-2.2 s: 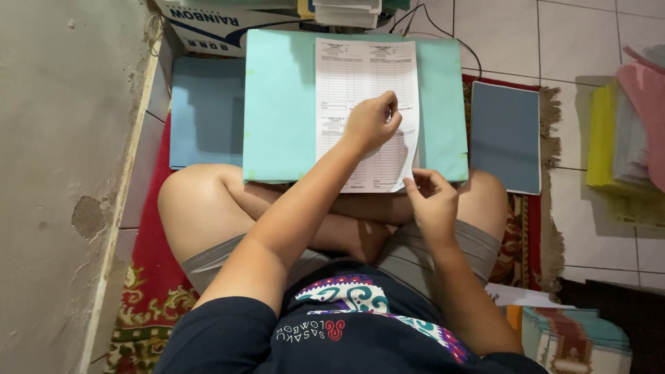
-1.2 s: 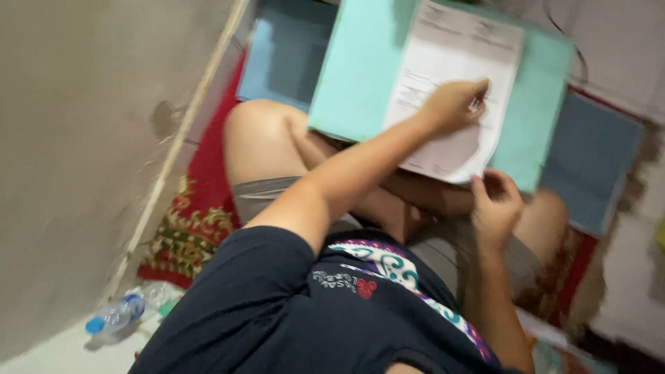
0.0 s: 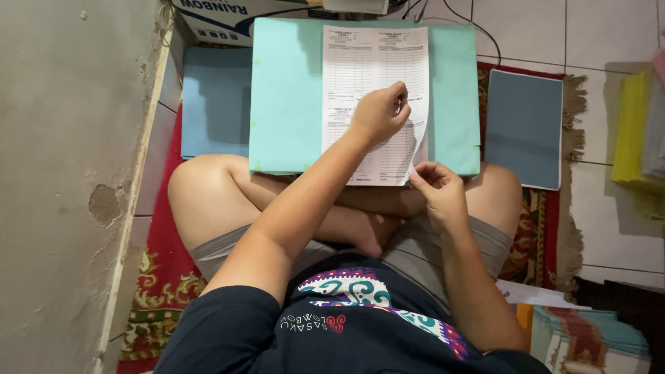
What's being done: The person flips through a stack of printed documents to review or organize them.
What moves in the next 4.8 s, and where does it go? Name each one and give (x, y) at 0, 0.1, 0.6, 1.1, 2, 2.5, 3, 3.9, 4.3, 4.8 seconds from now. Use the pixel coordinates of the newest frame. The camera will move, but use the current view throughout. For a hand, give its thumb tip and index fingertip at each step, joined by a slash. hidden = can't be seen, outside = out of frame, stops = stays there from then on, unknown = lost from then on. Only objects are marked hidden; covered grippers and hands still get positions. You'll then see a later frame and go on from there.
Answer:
left hand: (408, 108)/(402, 104) (408, 108)/(402, 104) (404, 104)/(400, 102) (405, 87)/(383, 106) (408, 93)/(377, 105) (407, 92)/(378, 105) (401, 90)/(374, 103) (402, 90)/(392, 99) (403, 87)/(383, 102) (400, 88)/(383, 103)
right hand: (411, 172)/(417, 168) (413, 175)/(419, 171) (414, 178)/(417, 174) (416, 180)/(416, 182) (413, 185)/(408, 183) stops

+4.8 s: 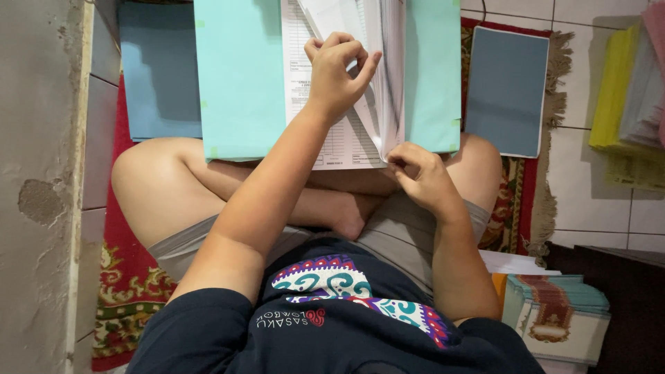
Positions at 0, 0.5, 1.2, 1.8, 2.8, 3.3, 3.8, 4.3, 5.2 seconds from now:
left hand: (377, 54)/(358, 73) (375, 54)/(358, 74) (372, 54)/(356, 74) (360, 72)/(368, 76) (382, 58)/(362, 71) (378, 56)/(362, 69) (383, 60)/(368, 74) (381, 65)/(367, 78) (385, 65)/(366, 81)

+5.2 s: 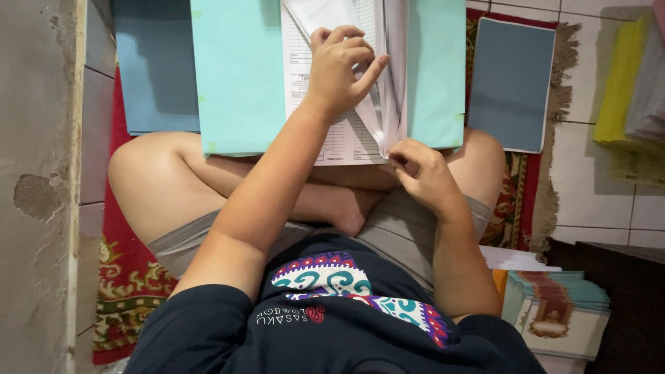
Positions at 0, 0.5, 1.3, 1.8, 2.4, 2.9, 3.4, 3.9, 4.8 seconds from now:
left hand: (387, 58)/(368, 74) (383, 56)/(365, 76) (361, 66)/(371, 57) (386, 51)/(369, 66) (380, 49)/(366, 66) (378, 48)/(367, 65) (374, 52)/(365, 52) (367, 65)/(370, 72) (387, 55)/(365, 71)

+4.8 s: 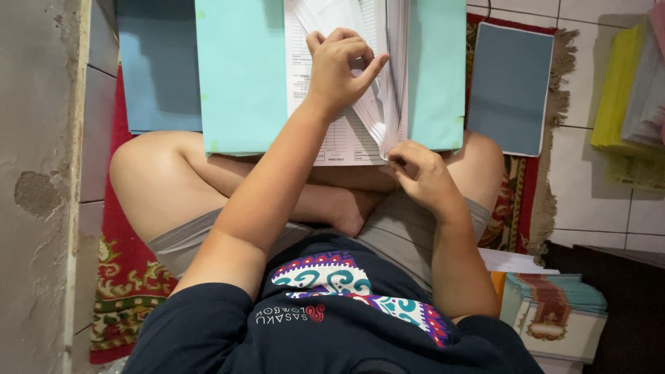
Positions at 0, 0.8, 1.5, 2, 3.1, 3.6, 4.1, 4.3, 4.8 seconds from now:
left hand: (388, 56)/(367, 72) (371, 58)/(362, 46) (391, 54)/(373, 66) (386, 53)/(371, 65) (384, 53)/(369, 65) (361, 68)/(374, 60) (393, 56)/(372, 70) (391, 55)/(370, 69) (387, 55)/(368, 69)

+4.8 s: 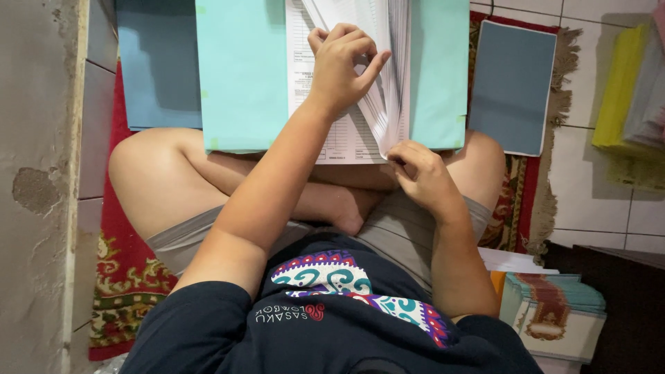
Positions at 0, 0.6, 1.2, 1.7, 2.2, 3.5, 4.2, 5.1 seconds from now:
left hand: (389, 53)/(370, 67) (389, 54)/(369, 68) (387, 52)/(367, 69) (380, 69)/(376, 62) (381, 52)/(373, 53) (385, 40)/(362, 63) (383, 40)/(355, 62) (367, 53)/(376, 22)

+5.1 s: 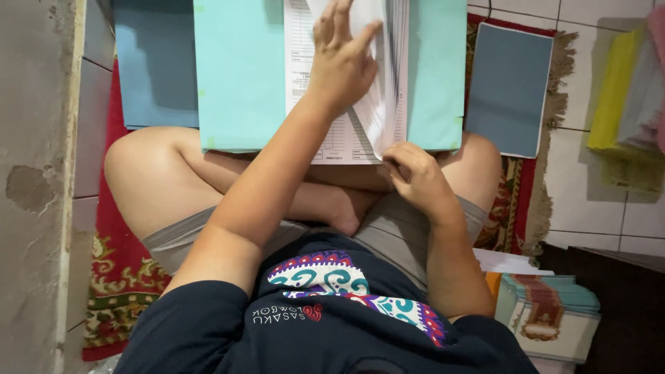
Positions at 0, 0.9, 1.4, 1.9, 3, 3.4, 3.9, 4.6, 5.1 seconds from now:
left hand: (365, 53)/(374, 22) (384, 45)/(367, 51) (389, 38)/(369, 55) (388, 37)/(369, 56) (370, 39)/(361, 33) (370, 44)/(374, 26) (387, 40)/(374, 54) stops

